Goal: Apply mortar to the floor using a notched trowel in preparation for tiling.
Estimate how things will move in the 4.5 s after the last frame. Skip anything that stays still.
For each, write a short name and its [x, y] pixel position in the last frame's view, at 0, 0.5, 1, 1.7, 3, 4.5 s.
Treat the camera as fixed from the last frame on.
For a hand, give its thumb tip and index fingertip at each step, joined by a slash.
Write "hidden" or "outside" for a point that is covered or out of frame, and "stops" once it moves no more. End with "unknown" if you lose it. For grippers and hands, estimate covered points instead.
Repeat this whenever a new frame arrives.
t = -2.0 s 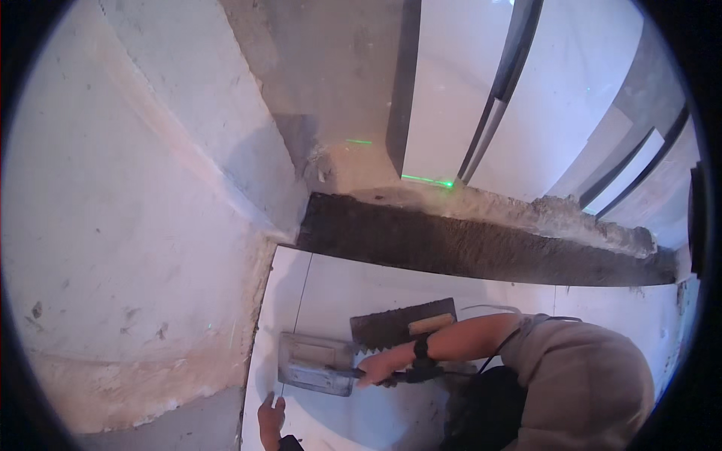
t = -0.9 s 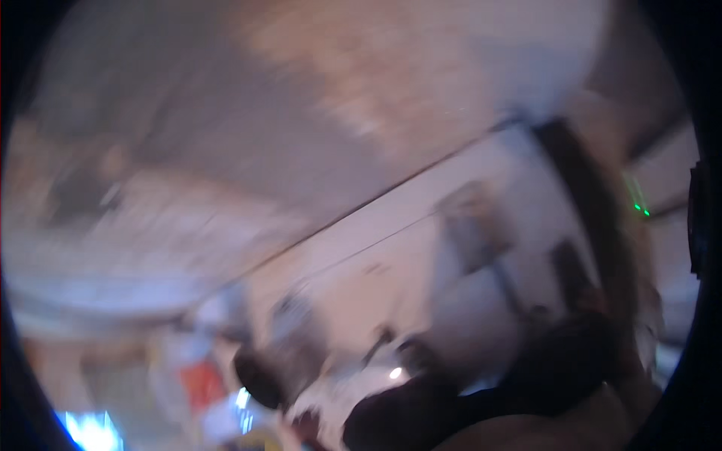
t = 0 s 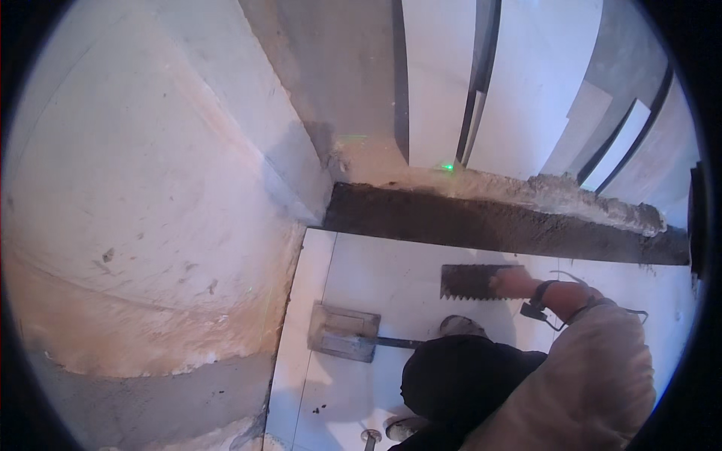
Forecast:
notched trowel with wooden handle: [479, 282] [509, 279] [486, 236] [431, 281] [440, 207] [445, 237]
round mortar bucket: [328, 432] [320, 336] [403, 281] [404, 285] [386, 281] [367, 301]
left hand: outside [292, 372]/[291, 366] [376, 286]/[363, 299] [388, 286]/[369, 299] [357, 278]/[346, 301] [334, 314]/[329, 320]
right hand: [491, 281]/[500, 281] [520, 281]/[521, 277] [514, 249]/[508, 238] [433, 295]/[430, 289] [459, 205]/[464, 211] [455, 260]/[452, 257]

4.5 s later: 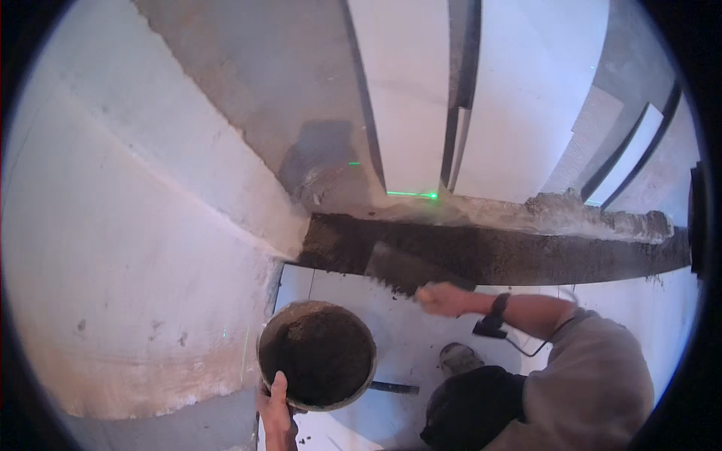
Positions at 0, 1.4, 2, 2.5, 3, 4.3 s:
notched trowel with wooden handle: [415, 277] [450, 263] [423, 238] [393, 282] [376, 322] [347, 249]
round mortar bucket: [317, 355] [314, 349] [317, 352] [332, 342] [343, 342] [332, 344]
left hand: [279, 371]/[280, 371] [277, 366]/[281, 367] [284, 369]/[279, 369] [307, 355]/[299, 367] [321, 355]/[307, 365] [307, 359]/[298, 371]
right hand: [424, 305]/[423, 299] [461, 288]/[458, 280] [426, 262]/[425, 254] [418, 302]/[416, 287] [378, 340]/[381, 329] [343, 241]/[354, 249]

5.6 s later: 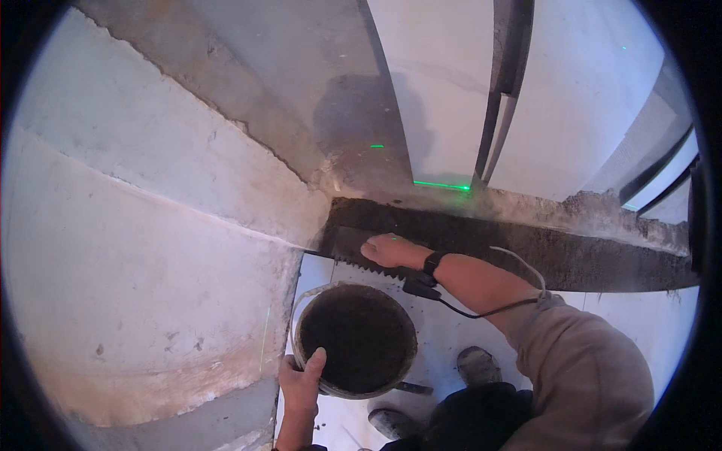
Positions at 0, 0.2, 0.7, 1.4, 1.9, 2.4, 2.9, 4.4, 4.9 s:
notched trowel with wooden handle: [377, 254] [416, 252] [438, 295] [475, 286] [495, 249] [593, 285] [458, 277] [486, 301] [588, 265]
round mortar bucket: [355, 341] [351, 342] [347, 343] [338, 356] [359, 337] [353, 343] [385, 343] [371, 342] [372, 338]
left hand: [320, 350]/[311, 355] [316, 350]/[307, 354] [303, 350]/[300, 353] [300, 376]/[298, 372] [312, 363]/[302, 365] [316, 353]/[311, 354] [362, 346]/[343, 351] [339, 339]/[326, 338] [336, 336]/[321, 349]
right hand: [365, 243]/[375, 246] [411, 248]/[420, 249] [450, 298]/[457, 298] [478, 278]/[480, 289] [497, 255]/[502, 251] [597, 294]/[600, 291] [469, 310]/[464, 308] [509, 313]/[507, 302] [583, 289]/[589, 286]

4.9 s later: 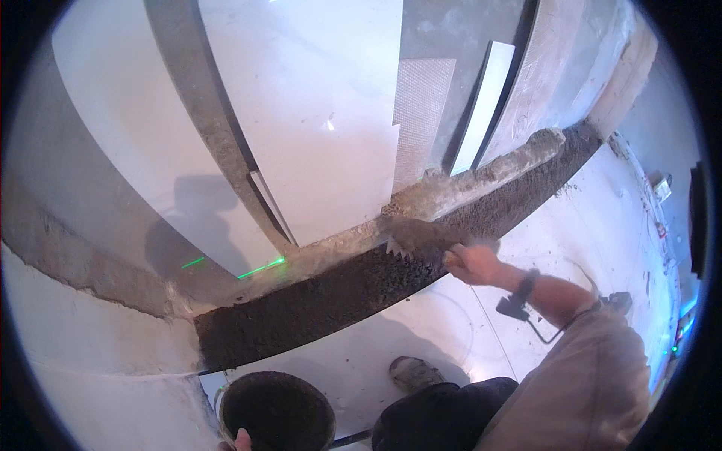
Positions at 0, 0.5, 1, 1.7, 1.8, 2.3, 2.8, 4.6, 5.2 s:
notched trowel with wooden handle: [440, 242] [362, 318] [434, 252] [430, 284] [455, 267] [346, 354] [337, 338] [603, 308] [654, 344]
round mortar bucket: [275, 416] [276, 420] [271, 415] [272, 419] [274, 426] [270, 425] [267, 427] [291, 431] [393, 401]
left hand: [243, 428]/[244, 443] [243, 432]/[246, 447] [236, 444]/[242, 450] [239, 440]/[243, 447] [240, 442]/[244, 450] [237, 439]/[243, 450] [232, 442]/[235, 449] outside outside/[371, 445]
right hand: [449, 264]/[455, 257] [361, 320]/[367, 322] [441, 262]/[443, 257] [440, 298]/[442, 296] [458, 283]/[459, 280] [348, 345]/[357, 348] [340, 337]/[351, 339] [611, 325]/[612, 321] [658, 349]/[655, 352]

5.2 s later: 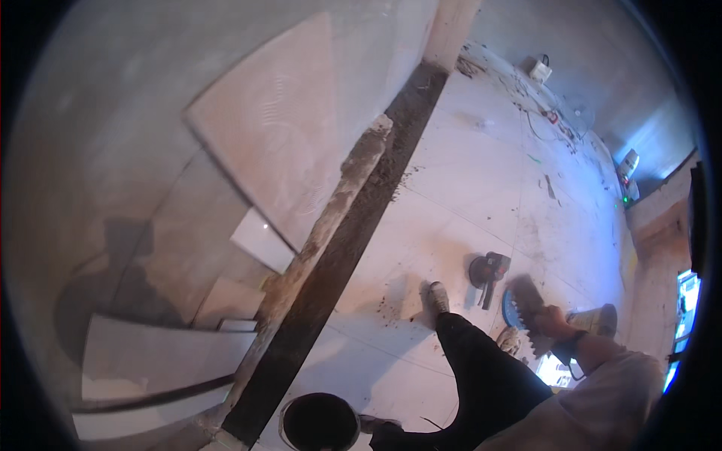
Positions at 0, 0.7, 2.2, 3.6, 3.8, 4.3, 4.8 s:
notched trowel with wooden handle: [528, 313] [437, 192] [378, 217] [325, 291] [327, 279] [313, 306] [321, 282]
round mortar bucket: [320, 423] [365, 363] [333, 376] [345, 376] stops
left hand: [328, 450]/[325, 445] [339, 373]/[336, 373] [347, 384]/[343, 388] [343, 399]/[344, 403] [350, 402]/[352, 406] [354, 405]/[355, 409] [347, 402]/[348, 406]
right hand: [534, 317]/[533, 318] [448, 194]/[448, 195] [387, 215]/[390, 216] [340, 286]/[334, 285] [343, 277]/[336, 276] [326, 303]/[318, 302] [336, 272]/[327, 271]

